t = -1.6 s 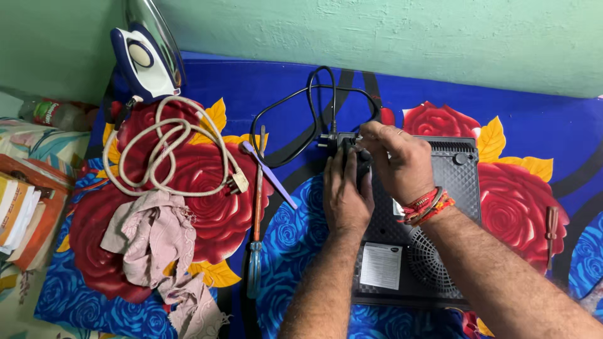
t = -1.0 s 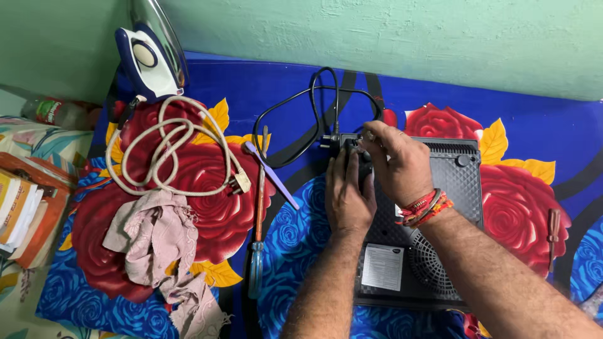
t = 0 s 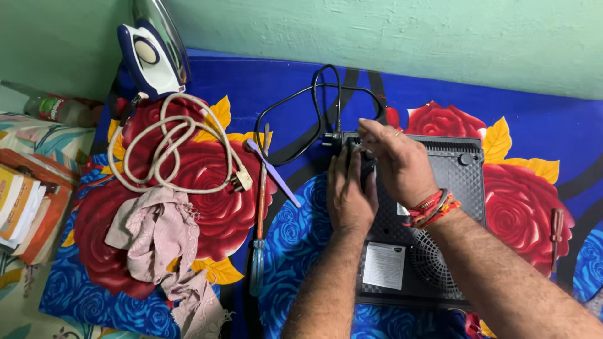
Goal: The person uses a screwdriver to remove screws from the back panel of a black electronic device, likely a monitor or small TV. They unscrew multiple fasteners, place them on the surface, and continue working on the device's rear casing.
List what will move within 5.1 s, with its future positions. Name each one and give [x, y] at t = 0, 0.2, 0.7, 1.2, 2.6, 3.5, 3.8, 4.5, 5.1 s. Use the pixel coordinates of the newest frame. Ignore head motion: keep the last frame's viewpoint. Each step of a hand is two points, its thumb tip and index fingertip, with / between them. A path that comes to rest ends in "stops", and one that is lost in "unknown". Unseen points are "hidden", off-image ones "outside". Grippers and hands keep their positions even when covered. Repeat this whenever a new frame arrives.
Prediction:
clear-handled tester screwdriver: [362, 141] [362, 142] [365, 137] [369, 134] [359, 133] [327, 143] [337, 150] [387, 143] [390, 136]
left hand: [372, 171]/[356, 148] [373, 173]/[355, 148] [372, 172]/[356, 149] [375, 170]/[359, 141] [364, 147]/[356, 118] [336, 149]/[331, 141] [349, 152]/[344, 148] [361, 169]/[347, 144] [347, 169]/[337, 145]
right hand: [373, 145]/[364, 121] [369, 143]/[367, 128] [371, 145]/[366, 120] [374, 137]/[375, 113] [381, 169]/[388, 140] [379, 170]/[388, 139] [378, 171]/[384, 145] [386, 144]/[400, 121] [402, 131]/[411, 118]

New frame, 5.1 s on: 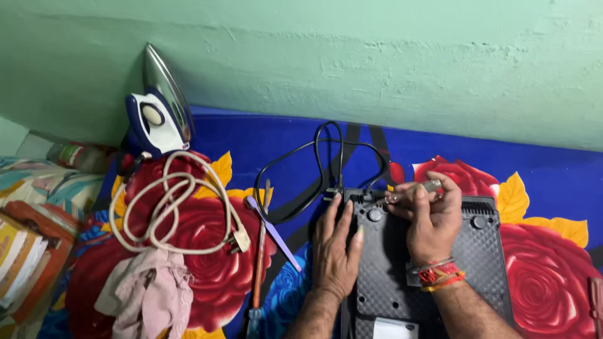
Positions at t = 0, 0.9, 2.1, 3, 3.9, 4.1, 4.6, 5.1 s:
clear-handled tester screwdriver: [407, 193] [391, 206] [359, 196] [369, 200] [368, 200] [363, 199] stops
left hand: [360, 231]/[349, 203] [349, 236]/[346, 202] [349, 237]/[350, 205] [349, 234]/[348, 204] stops
right hand: [421, 189]/[430, 174] [393, 210]/[400, 190] [371, 205]/[363, 186] [380, 199]/[375, 185] [372, 205]/[372, 185] [370, 210]/[364, 184] [376, 201]/[370, 183] [373, 200]/[370, 182]

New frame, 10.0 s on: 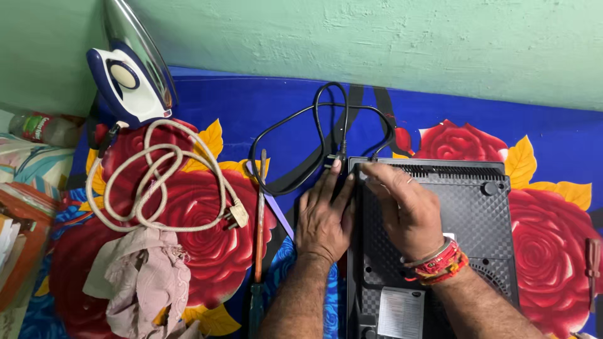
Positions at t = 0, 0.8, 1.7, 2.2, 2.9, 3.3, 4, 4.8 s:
clear-handled tester screwdriver: [364, 175] [378, 175] [372, 167] [365, 174] [378, 167] [381, 167] [371, 167] [383, 164]
right hand: [375, 184]/[368, 167] [381, 179]/[381, 163] [384, 176]/[378, 156] [377, 185]/[372, 167] [379, 174]/[380, 150] [377, 171]/[381, 154] [377, 172]/[379, 156] [378, 169]/[388, 147]

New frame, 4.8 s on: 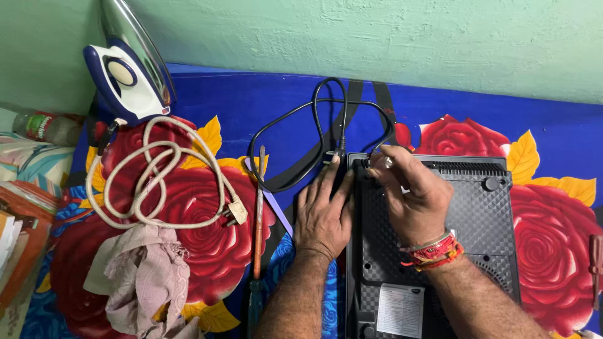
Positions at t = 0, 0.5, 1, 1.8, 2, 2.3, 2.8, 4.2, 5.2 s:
clear-handled tester screwdriver: [382, 163] [374, 165] [382, 165] [368, 161] [373, 160] [373, 159] [364, 166] [380, 161] [369, 161]
right hand: [377, 167]/[387, 146] [380, 167]/[379, 145] [377, 165]/[386, 151] [374, 164]/[373, 147] [374, 163]/[377, 150] [370, 162]/[376, 142] [375, 170]/[369, 152] [377, 171]/[379, 150] [371, 170]/[371, 143]

